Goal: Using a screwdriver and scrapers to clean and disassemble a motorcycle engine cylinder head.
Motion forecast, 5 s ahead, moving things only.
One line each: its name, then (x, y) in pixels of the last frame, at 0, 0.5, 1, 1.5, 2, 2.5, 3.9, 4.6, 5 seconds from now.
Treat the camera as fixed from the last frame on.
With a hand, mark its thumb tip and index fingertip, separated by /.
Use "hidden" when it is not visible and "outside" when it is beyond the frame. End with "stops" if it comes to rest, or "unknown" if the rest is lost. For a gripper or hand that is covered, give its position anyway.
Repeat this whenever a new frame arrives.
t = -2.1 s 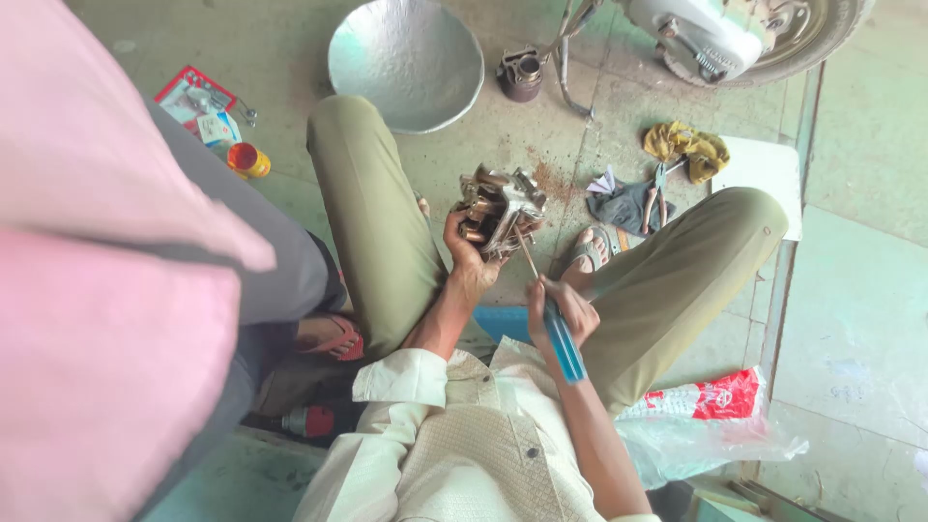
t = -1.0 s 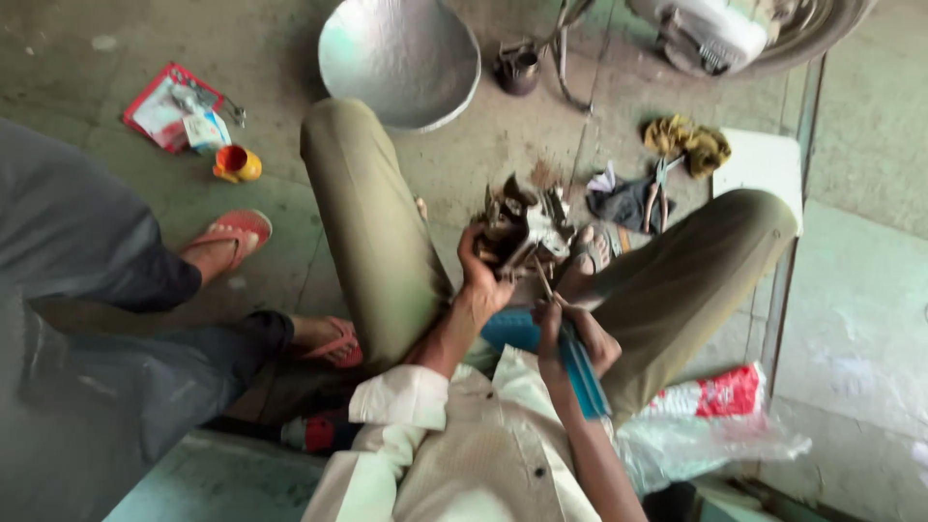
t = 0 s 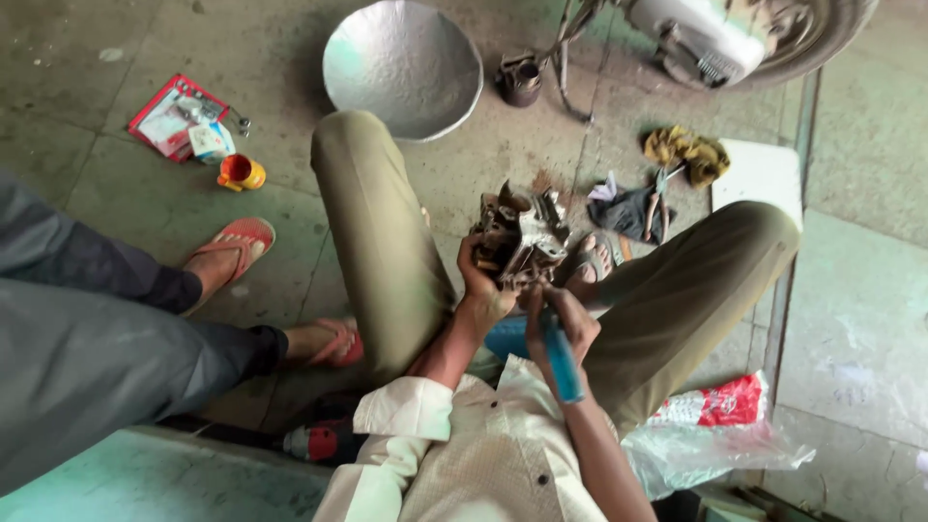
blue-handled screwdriver: (552, 334) (556, 359) (550, 334) (555, 311) (549, 324) (549, 302) (564, 342) (559, 338) (556, 315)
left hand: (478, 233)/(514, 232) (477, 230)/(511, 226) (472, 228)/(503, 222) (469, 229)/(507, 217) (469, 226)/(503, 213) (484, 225)/(516, 219) (480, 232)/(512, 230) (474, 227)/(503, 223) (471, 233)/(495, 227)
right hand: (537, 286)/(539, 289) (540, 309)/(540, 312) (544, 348)/(569, 324) (548, 301)/(555, 299) (548, 326)/(558, 321) (546, 292)/(554, 291) (560, 342)/(577, 340) (552, 334)/(569, 334) (547, 312)/(562, 308)

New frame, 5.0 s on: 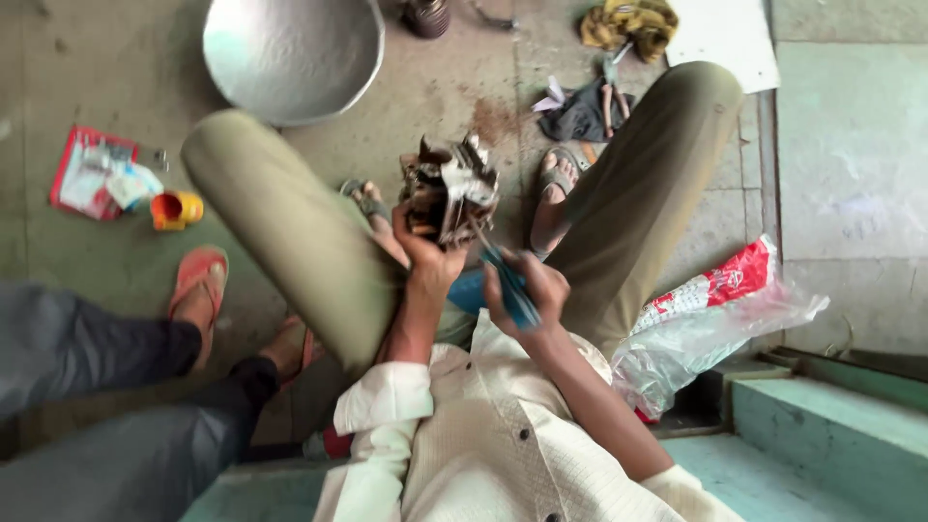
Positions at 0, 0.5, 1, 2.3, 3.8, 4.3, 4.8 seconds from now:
metal engine cylinder head: (450, 190) (443, 185) (440, 188) (441, 184) (425, 184) (439, 173) (453, 156)
blue-handled screwdriver: (499, 268) (500, 287) (497, 270) (501, 288) (751, 297) hidden hidden
left hand: (405, 201)/(427, 186) (399, 201)/(425, 183) (396, 199)/(425, 178) (401, 195)/(427, 178) (383, 196)/(423, 165) (381, 190)/(420, 161) (389, 160)/(435, 136)
right hand: (488, 268)/(503, 258) (494, 283)/(509, 284) (491, 270)/(506, 266) (495, 286)/(510, 284) (754, 296)/(772, 294) (665, 248)/(674, 229) (785, 183)/(786, 162)

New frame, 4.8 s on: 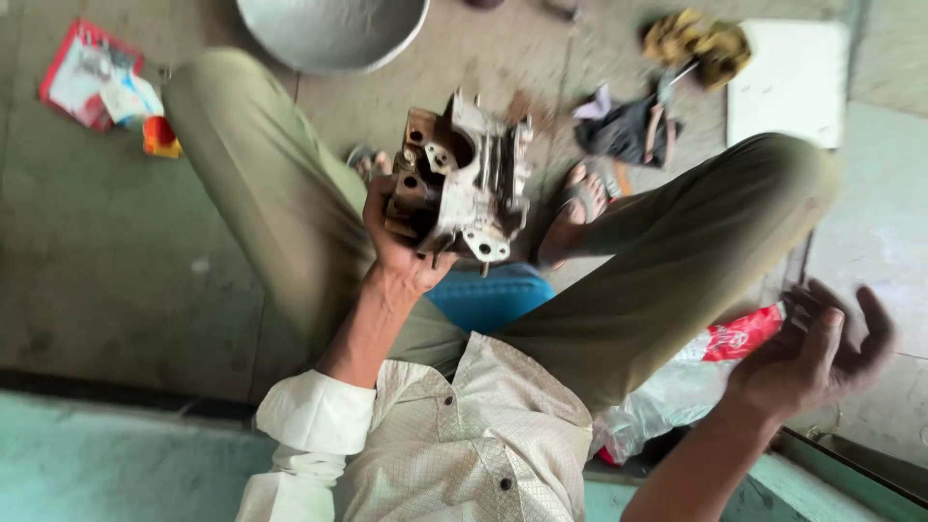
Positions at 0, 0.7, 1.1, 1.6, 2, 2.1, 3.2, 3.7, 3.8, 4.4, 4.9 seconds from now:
metal engine cylinder head: (460, 181) (495, 167) (512, 152) (561, 119) (508, 123) (509, 119) (498, 146) (506, 145) (504, 155) (504, 194) (483, 201)
left hand: (388, 170)/(445, 154) (496, 126)/(503, 130) (527, 117)/(509, 121) (414, 122)/(452, 107) (426, 125)/(487, 104) (423, 125)/(482, 105) (422, 163)/(481, 136) (413, 146)/(481, 119) (417, 140)/(489, 121) (453, 160)/(484, 144) (429, 189)/(461, 175)
right hand: (819, 299)/(825, 273) (535, 144)/(508, 140) (567, 126)/(520, 127) (582, 133)/(594, 104) (469, 172)/(567, 116) (466, 171)/(565, 113) (456, 202)/(545, 136) (469, 192)/(551, 133) (482, 185)/(560, 125) (501, 199)/(542, 129) (615, 192)/(626, 158)

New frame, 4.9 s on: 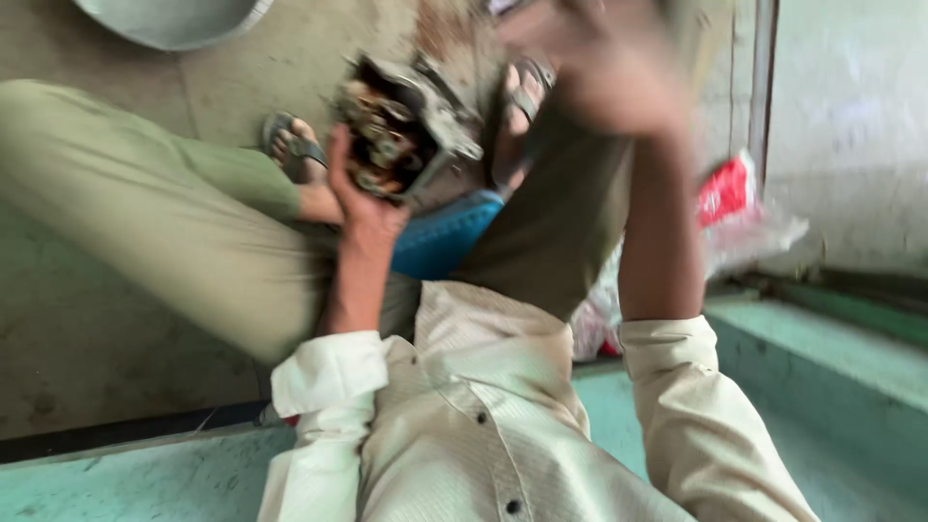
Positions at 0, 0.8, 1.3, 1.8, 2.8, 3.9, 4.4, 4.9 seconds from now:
metal engine cylinder head: (402, 128) (320, 116) (307, 112) (320, 100) (397, 90) (371, 86) stops
blue-handled screwdriver: hidden hidden (547, 194) (447, 190) (476, 186) (455, 186) (454, 202) (449, 188)
left hand: (336, 132)/(370, 106) (265, 143)/(326, 103) (261, 138)/(306, 100) (248, 132)/(290, 75) (341, 92)/(366, 75) (297, 92)/(330, 65) (317, 94)/(339, 74) (316, 82)/(345, 66)
right hand: (527, 71)/(532, 27) (584, 205)/(578, 215) (580, 221)/(580, 207) (468, 214)/(450, 170) (471, 204)/(468, 204) (466, 189)/(445, 199) (444, 215)/(454, 192) (444, 204)/(454, 189)

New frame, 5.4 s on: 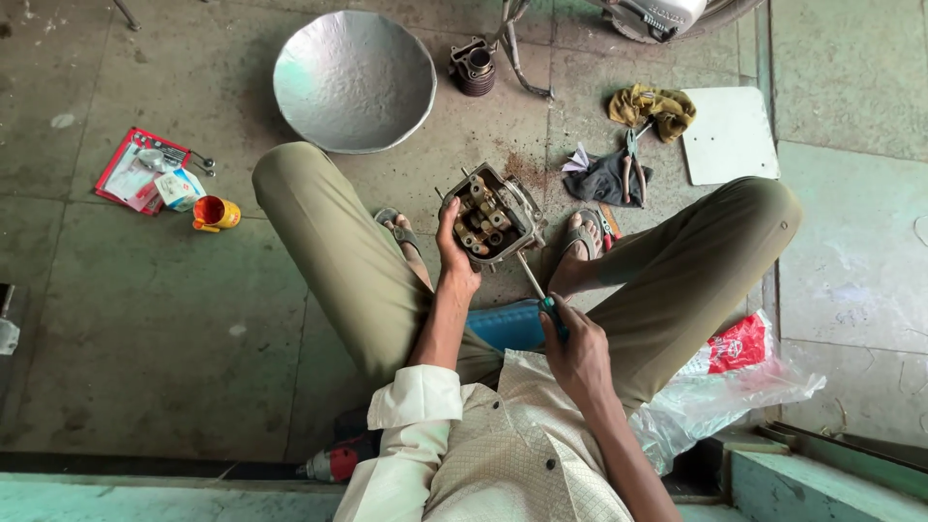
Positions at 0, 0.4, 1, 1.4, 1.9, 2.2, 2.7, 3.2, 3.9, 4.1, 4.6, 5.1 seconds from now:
right hand: (542, 311)/(551, 289) (543, 304)/(546, 306) (543, 308)/(548, 296) (540, 301)/(545, 288) (542, 298)/(535, 294) (531, 304)/(523, 302) (537, 300)/(542, 275) (556, 316)/(548, 312) (556, 298)/(537, 309) (549, 298)/(532, 305) (548, 294)/(530, 310) (544, 304)/(533, 314)

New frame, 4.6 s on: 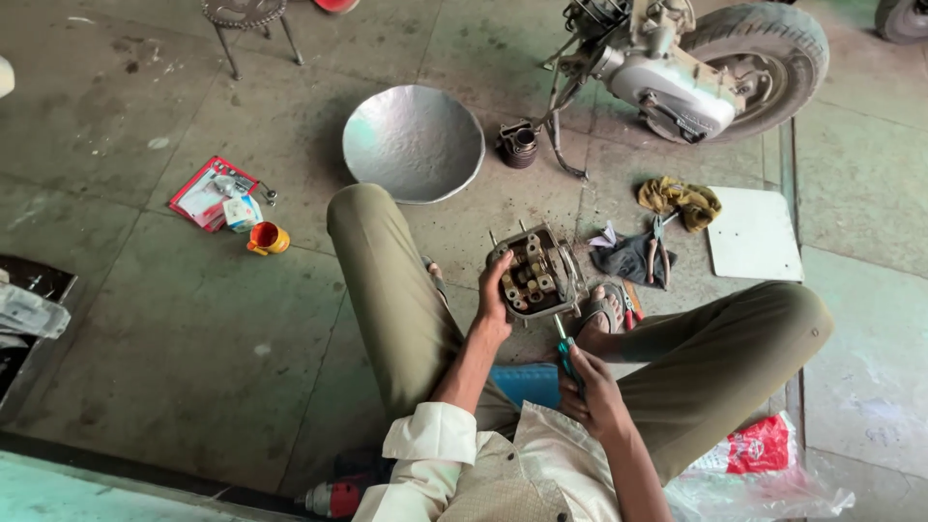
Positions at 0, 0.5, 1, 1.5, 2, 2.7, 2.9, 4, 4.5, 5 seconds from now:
blue-handled screwdriver: (566, 345) (567, 350) (575, 357) (568, 352) (564, 351) (571, 359) (569, 358) (564, 350) (565, 369) (569, 352)
right hand: (576, 350)/(557, 363) (571, 360)/(559, 369) (566, 363)/(562, 369) (582, 358)/(558, 368) (564, 358)/(570, 351) (561, 363)/(570, 354) (560, 362)/(570, 358) (557, 358)/(568, 363) (564, 365)/(566, 373) (558, 358)/(568, 368)

